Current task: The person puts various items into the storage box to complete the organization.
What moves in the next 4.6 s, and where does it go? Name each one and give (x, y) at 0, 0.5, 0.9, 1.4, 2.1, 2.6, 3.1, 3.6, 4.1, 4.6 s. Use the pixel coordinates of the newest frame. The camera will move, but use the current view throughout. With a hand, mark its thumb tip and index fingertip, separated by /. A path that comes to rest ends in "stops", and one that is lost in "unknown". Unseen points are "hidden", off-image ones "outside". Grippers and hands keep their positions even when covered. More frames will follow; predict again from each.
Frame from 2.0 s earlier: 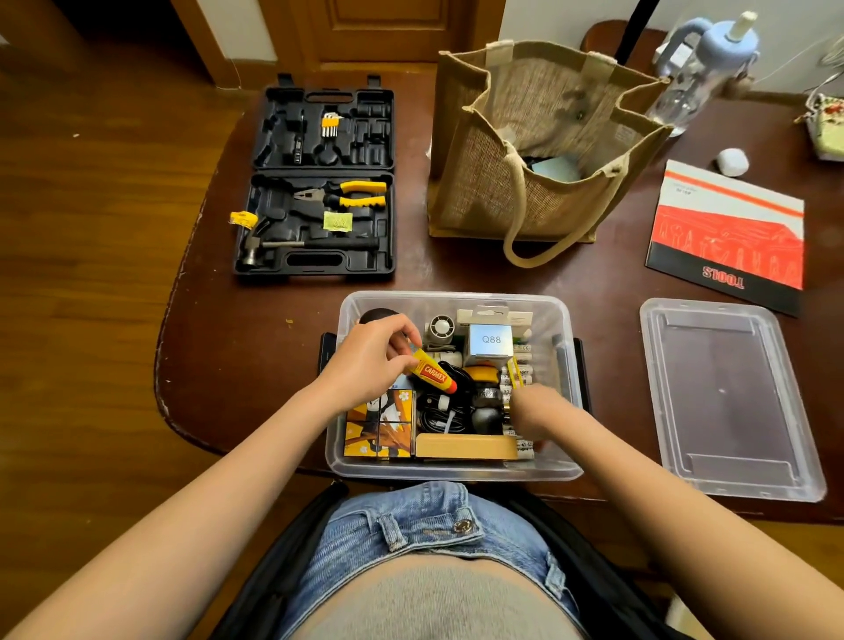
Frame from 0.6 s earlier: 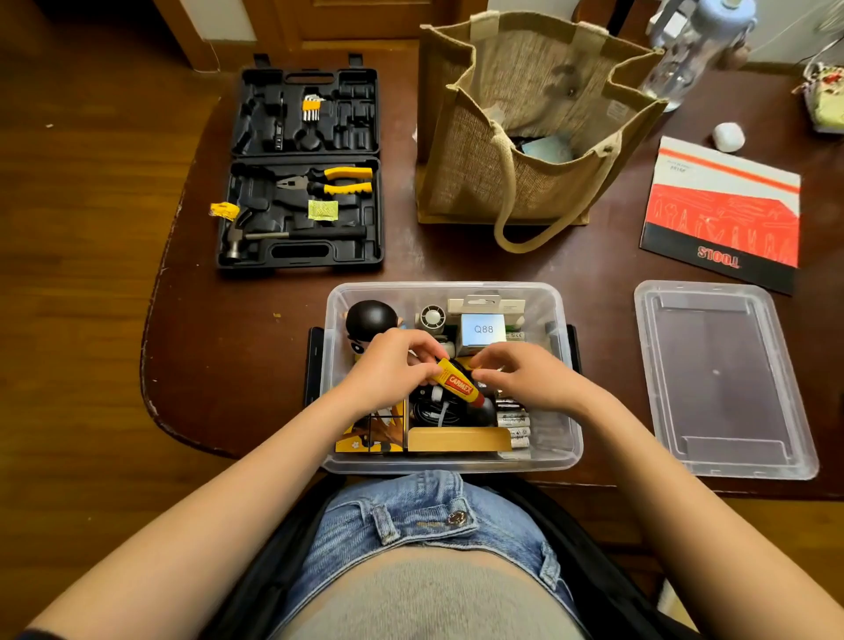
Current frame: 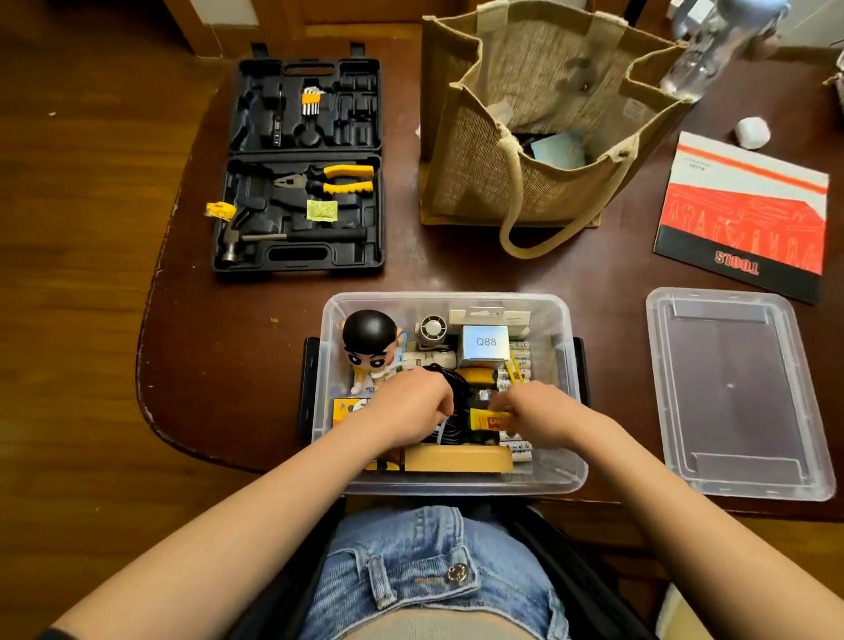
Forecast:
yellow Carmex lip balm tube: (491, 421) (485, 438) (479, 437) (487, 439) (484, 433) (474, 438) (479, 434) (472, 433) (468, 436) (476, 431)
black mouse with coiled cable: (455, 406) (454, 393) (458, 395) (472, 402) (469, 398) (468, 401) (470, 399) (467, 400) (472, 400) (475, 395)
left hand: (445, 406)/(455, 405) (426, 433)/(449, 437) (427, 437)/(439, 439) (429, 401)/(434, 407) (434, 417)/(433, 412) (433, 406)/(432, 406) (432, 407)/(431, 409) (434, 409)/(431, 409) (436, 407)/(439, 403) (449, 416)/(445, 419)
right hand: (499, 415)/(489, 417) (502, 435)/(485, 431) (496, 433)/(481, 431) (513, 436)/(496, 424) (503, 427)/(490, 424) (486, 437)/(486, 427) (499, 429)/(493, 424) (485, 435)/(489, 423) (473, 438)/(492, 423) (479, 438)/(500, 426)

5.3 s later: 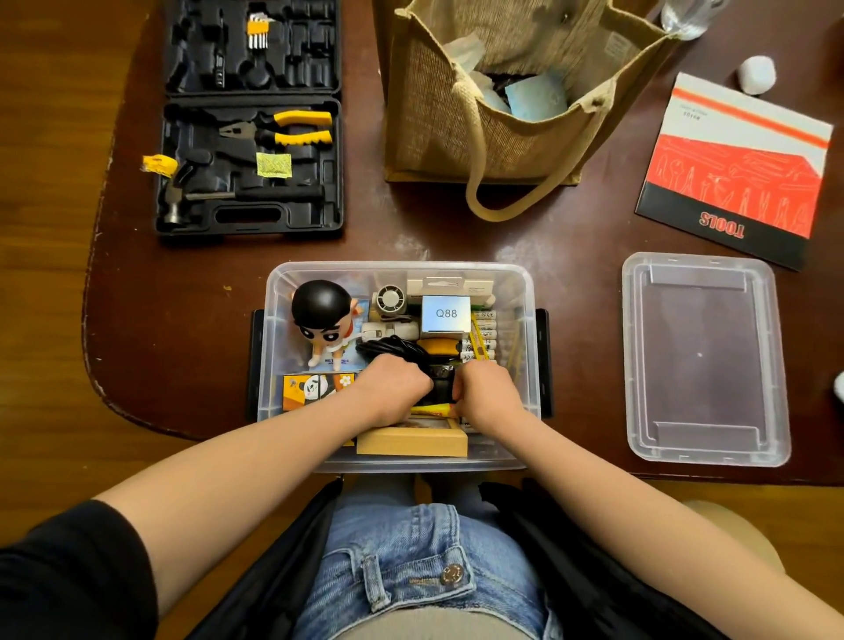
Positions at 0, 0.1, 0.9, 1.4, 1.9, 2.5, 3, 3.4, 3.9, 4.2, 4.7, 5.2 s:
slim yellow utility knife: (477, 343) (477, 343) (477, 343) (477, 343) (477, 343) (477, 343) (477, 343) (477, 343) (494, 325) (492, 326) (487, 356) (487, 356)
black mouse with coiled cable: (437, 376) (439, 376) (440, 382) (442, 382) (442, 377) (435, 372) (437, 371) (438, 372) (417, 379) (417, 381) (394, 382) (393, 377)
left hand: (408, 391)/(412, 390) (410, 394)/(414, 389) (424, 414)/(420, 391) (431, 404)/(443, 380) (440, 400)/(468, 365) (427, 398)/(464, 364) (425, 391)/(466, 367) (425, 398)/(465, 373) (395, 373)/(401, 327) (393, 369)/(402, 342) (396, 357)/(405, 333) (388, 357)/(404, 332)
right hand: (457, 400)/(454, 396) (456, 402)/(459, 395) (449, 403)/(460, 406) (448, 403)/(458, 408) (455, 401)/(462, 400) (464, 398)/(463, 394) (503, 383)/(491, 395) (474, 418)/(465, 412) (484, 355)/(485, 314) (482, 363)/(478, 347) (414, 392)/(410, 380) (415, 388)/(412, 383)

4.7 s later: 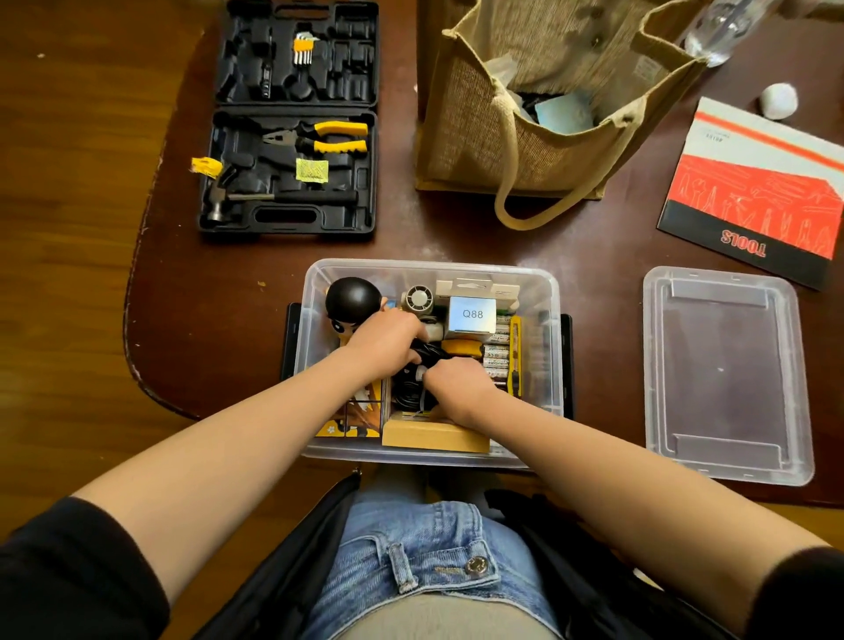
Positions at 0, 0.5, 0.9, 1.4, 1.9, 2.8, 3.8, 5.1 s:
black mouse with coiled cable: (417, 380) (416, 375) (415, 374) (442, 375) (429, 371) (449, 376) (458, 383) (457, 383)
left hand: (420, 355)/(429, 333) (412, 354)/(429, 332) (407, 350)/(431, 329) (421, 375)/(426, 362) (405, 372)/(403, 374) (412, 372)/(420, 361) (461, 362)/(455, 348) (459, 359)/(452, 354)
right hand: (436, 390)/(431, 380) (437, 387)/(433, 382) (442, 379)/(439, 380) (469, 376)/(461, 382) (437, 380)/(434, 381) (493, 405)/(477, 403) (473, 382)/(486, 377) (461, 391)/(478, 382)

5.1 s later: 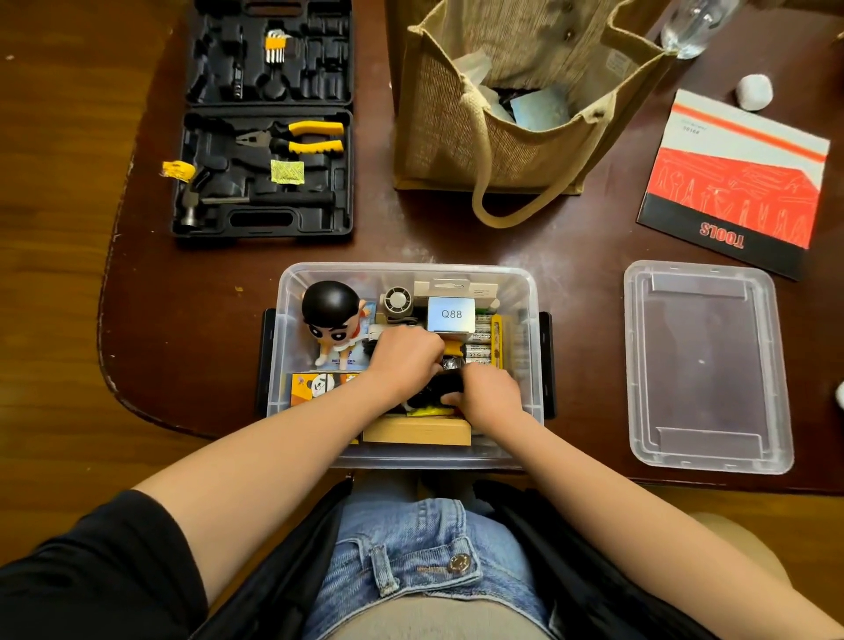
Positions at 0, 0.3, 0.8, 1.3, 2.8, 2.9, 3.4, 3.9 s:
left hand: (440, 360)/(434, 354) (443, 364)/(434, 352) (444, 360)/(435, 353) (442, 358)/(433, 351) (441, 360)/(433, 353) (441, 359)/(433, 354) (440, 392)/(454, 392) (413, 389)/(450, 390)
right hand: (444, 392)/(461, 382) (449, 395)/(461, 382) (449, 399)/(459, 378) (439, 392)/(455, 372) (465, 384)/(458, 383) (462, 382)/(454, 386) (457, 389)/(460, 375) (451, 394)/(460, 379)

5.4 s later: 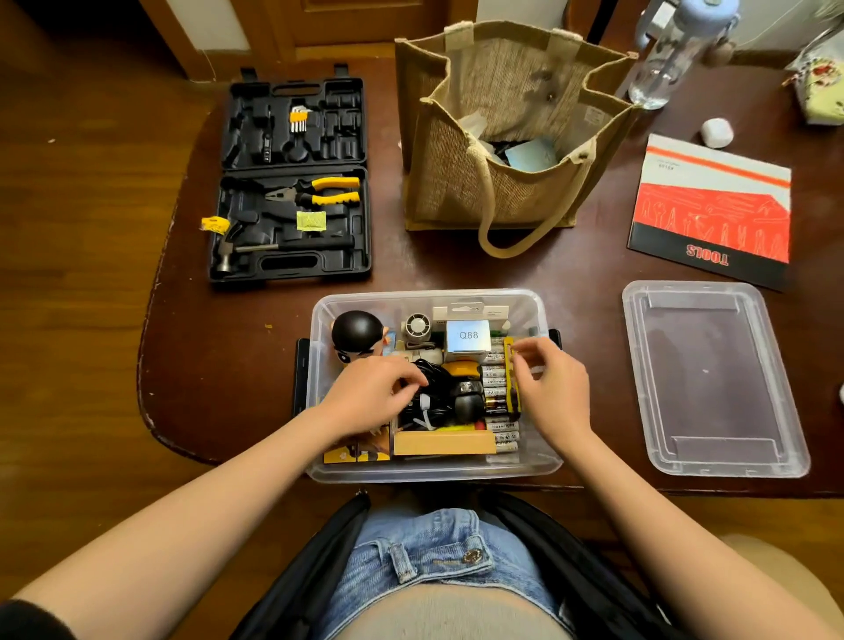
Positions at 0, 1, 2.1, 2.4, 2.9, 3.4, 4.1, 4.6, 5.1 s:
slim yellow utility knife: (509, 376) (550, 365) hidden hidden hidden hidden hidden hidden hidden
clear plastic box lid: (713, 375) (713, 375) (687, 351) (688, 324) (532, 356) (426, 370) (433, 377) stops
left hand: (419, 384)/(429, 381) (664, 355)/(667, 363) (630, 457)/(627, 392) (666, 417)/(647, 380) (497, 402)/(505, 373) (330, 374)/(361, 378) (325, 354)/(299, 385) (326, 354)/(321, 316) (337, 349)/(310, 308)
right hand: (516, 353)/(510, 349) (685, 388)/(675, 374) (750, 367)/(751, 380) (726, 300)/(751, 326) (622, 294)/(615, 275) (531, 305)/(542, 298) (546, 353)/(552, 353) (518, 331)/(534, 292) (519, 327)/(539, 290)

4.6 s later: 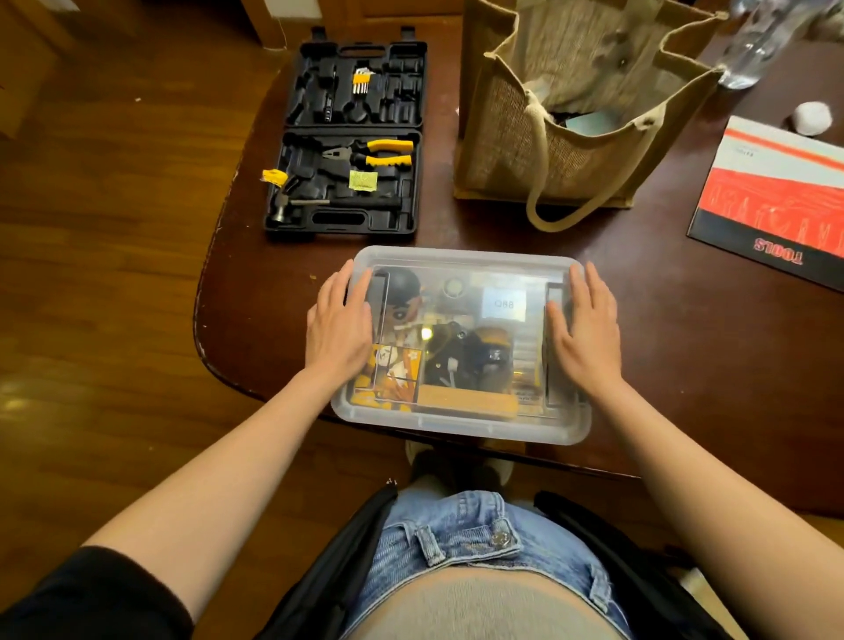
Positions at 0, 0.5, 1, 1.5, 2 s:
left hand: (364, 302)/(364, 266) (375, 299)/(354, 257) (362, 307)/(340, 301) (336, 279)/(371, 307) (342, 275)/(376, 304)
right hand: (555, 300)/(576, 263) (556, 296)/(582, 262) (569, 317)/(584, 327) (590, 299)/(568, 323) (597, 298)/(571, 320)

